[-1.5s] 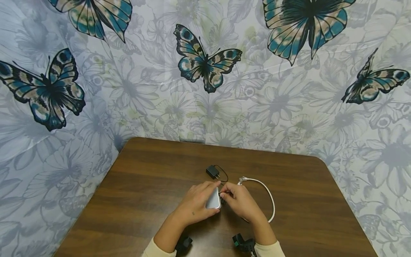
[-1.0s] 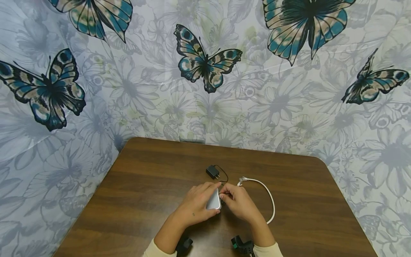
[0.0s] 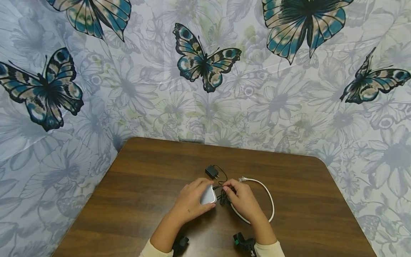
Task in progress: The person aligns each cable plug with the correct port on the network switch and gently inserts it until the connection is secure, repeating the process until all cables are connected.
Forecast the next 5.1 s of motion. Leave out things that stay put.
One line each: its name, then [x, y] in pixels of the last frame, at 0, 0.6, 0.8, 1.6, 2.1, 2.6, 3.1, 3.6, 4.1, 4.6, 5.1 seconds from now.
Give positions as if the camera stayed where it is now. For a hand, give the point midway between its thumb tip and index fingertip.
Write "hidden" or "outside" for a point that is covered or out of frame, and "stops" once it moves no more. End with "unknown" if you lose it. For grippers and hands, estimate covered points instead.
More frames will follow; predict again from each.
white network switch: [207, 196] [202, 191] [199, 190] [197, 189] [196, 190] [196, 192] [196, 192] stops
left hand: [214, 194] [208, 187] [205, 186] [201, 185] [201, 185] [201, 187] [199, 188] [199, 192] [200, 194] [200, 191] [200, 186]
right hand: [223, 189] [228, 186] [231, 185] [235, 185] [238, 185] [239, 185] [239, 185] [239, 187] [239, 188] stops

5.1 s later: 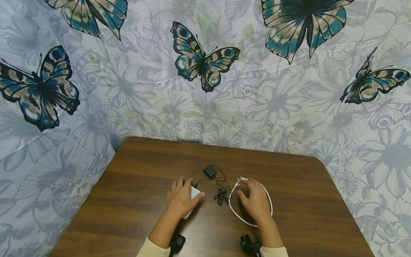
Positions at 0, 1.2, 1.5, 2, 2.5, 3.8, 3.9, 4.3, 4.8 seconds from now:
white ethernet cable: [250, 203] [250, 203] [250, 203] [245, 205] [244, 204] [249, 209] [249, 209] [248, 210] [247, 212]
right hand: [240, 188] [252, 194] [255, 193] [265, 195] [266, 200] [267, 195] [265, 194] [262, 190] [266, 193]

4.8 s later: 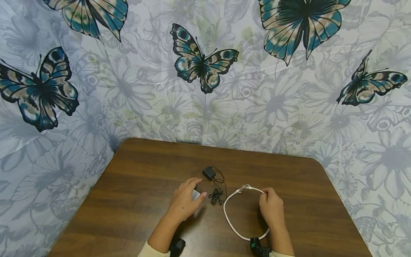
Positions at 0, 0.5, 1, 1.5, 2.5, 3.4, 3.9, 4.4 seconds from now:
white ethernet cable: [246, 213] [247, 213] [246, 213] [244, 213] [235, 215] [230, 217] stops
left hand: [203, 188] [206, 189] [209, 188] [212, 188] [219, 190] [222, 195] stops
right hand: [265, 194] [257, 191] [252, 190] [246, 191] [231, 195] [224, 200] [224, 198] [222, 195]

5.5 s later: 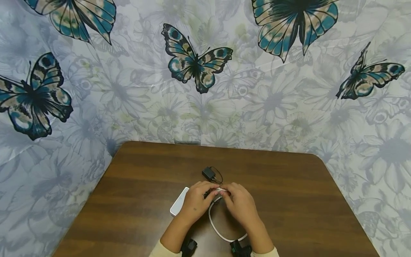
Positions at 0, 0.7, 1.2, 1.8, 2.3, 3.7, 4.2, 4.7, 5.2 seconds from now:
white network switch: [180, 203] [180, 203] [180, 203] [180, 203] [193, 203] [199, 199] [202, 199] stops
left hand: [218, 190] [211, 186] [205, 186] [202, 189] [200, 195] [203, 189] [208, 189] stops

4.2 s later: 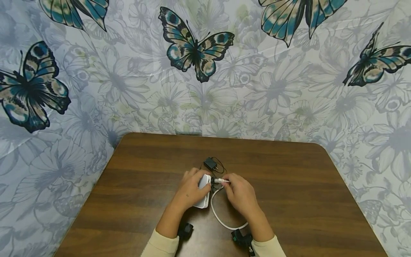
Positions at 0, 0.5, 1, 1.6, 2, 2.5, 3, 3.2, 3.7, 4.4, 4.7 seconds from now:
left hand: [209, 180] [211, 182] [211, 183] [212, 184] [212, 184] [212, 187] stops
right hand: [222, 183] [220, 184] [219, 185] [218, 185] [217, 186] stops

